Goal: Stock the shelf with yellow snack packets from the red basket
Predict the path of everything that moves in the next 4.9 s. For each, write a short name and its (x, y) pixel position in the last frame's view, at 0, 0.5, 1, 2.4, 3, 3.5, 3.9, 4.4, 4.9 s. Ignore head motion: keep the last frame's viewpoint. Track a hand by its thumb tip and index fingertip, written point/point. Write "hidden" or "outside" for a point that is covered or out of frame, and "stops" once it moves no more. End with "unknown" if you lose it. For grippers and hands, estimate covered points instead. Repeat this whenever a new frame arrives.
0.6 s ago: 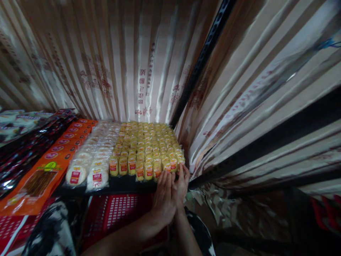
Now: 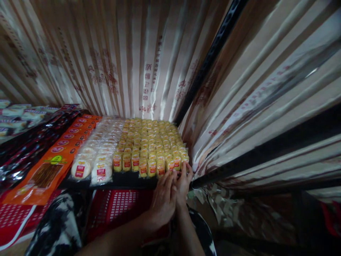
left hand: (173, 189)/(173, 176) (164, 192)/(166, 178) (165, 189)/(167, 174) (165, 189)/(167, 172) (166, 186)/(168, 172) (166, 185)/(168, 173) (155, 193)/(157, 180) (155, 189)/(157, 174) (156, 186)/(158, 171)
right hand: (175, 169)/(184, 161) (176, 168)/(183, 160) (175, 168)/(183, 161) (176, 169)/(184, 162) (169, 171)/(179, 163) (167, 171)/(180, 161) (163, 170)/(179, 161) (163, 170)/(179, 160) unknown

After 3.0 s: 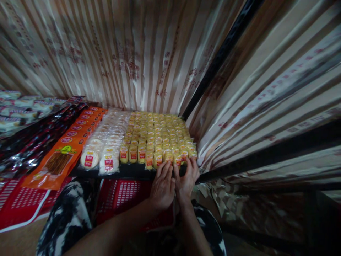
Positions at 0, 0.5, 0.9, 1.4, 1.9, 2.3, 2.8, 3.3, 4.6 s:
left hand: (173, 179)/(176, 166) (174, 178)/(175, 167) (163, 185)/(165, 173) (162, 182)/(164, 167) (163, 178)/(165, 164) (161, 178)/(165, 166) (150, 179)/(153, 167) (151, 176)/(154, 163) (179, 177)/(182, 168)

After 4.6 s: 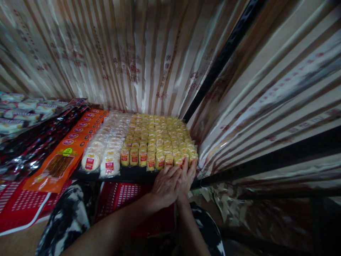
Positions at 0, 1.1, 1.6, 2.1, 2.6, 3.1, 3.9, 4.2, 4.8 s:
left hand: (180, 180)/(183, 172) (178, 178)/(181, 169) (178, 179)/(181, 169) (178, 179)/(181, 170) (179, 181)/(181, 172) (163, 184)/(166, 175) (126, 203)/(134, 187) (93, 191)/(103, 174) (88, 178)/(93, 164)
right hand: (179, 169)/(187, 158) (180, 170)/(189, 160) (180, 178)/(180, 170) (181, 174)/(179, 166) (180, 173)/(179, 168) (169, 174)/(170, 170) (134, 192)/(135, 187) (113, 195)/(117, 186) (101, 172)/(114, 159)

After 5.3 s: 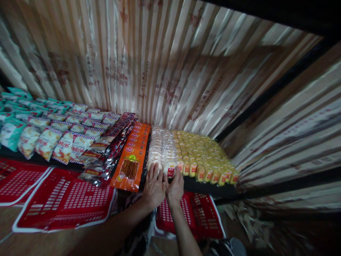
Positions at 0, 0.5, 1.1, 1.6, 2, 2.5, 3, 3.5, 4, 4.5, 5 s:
left hand: (162, 183)/(162, 169) (165, 179)/(163, 168) (159, 177)/(157, 162) (160, 176)/(157, 161) (144, 161)/(144, 151) (140, 159)/(138, 152) stops
right hand: (167, 174)/(178, 167) (169, 175)/(177, 167) (168, 177)/(171, 168) (168, 177)/(172, 168) (164, 158)/(164, 150) (134, 141)/(135, 134) (130, 139)/(133, 133) stops

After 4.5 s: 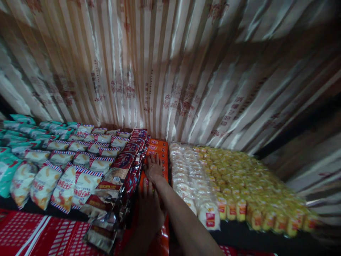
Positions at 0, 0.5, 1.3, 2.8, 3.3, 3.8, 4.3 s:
left hand: (160, 201)/(157, 185) (163, 201)/(158, 184) (164, 199)/(158, 185) (294, 246)/(284, 217) (279, 235)/(275, 211) (269, 227)/(265, 208) (278, 229)/(271, 206)
right hand: (145, 165)/(148, 156) (145, 165)/(148, 156) (178, 173)/(171, 164) (303, 220)/(305, 204) (258, 183)/(251, 168) (216, 164)/(213, 155) (216, 163)/(213, 153)

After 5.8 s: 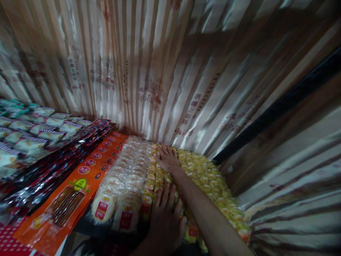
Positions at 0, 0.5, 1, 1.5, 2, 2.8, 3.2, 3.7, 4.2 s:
left hand: (187, 220)/(183, 198) (189, 222)/(191, 201) (189, 222)/(191, 202) (188, 222)/(190, 202) (187, 223)/(192, 205) (195, 243)/(202, 222) (192, 244)/(199, 221) (197, 250)/(198, 225) (186, 244)/(193, 219)
right hand: (155, 154)/(158, 147) (165, 161)/(168, 152) (172, 160)/(175, 152) (165, 157)/(167, 149) (176, 160)/(180, 153) (190, 167)/(192, 160) (172, 163)/(174, 155) (161, 162)/(164, 153) (217, 209)/(220, 196)

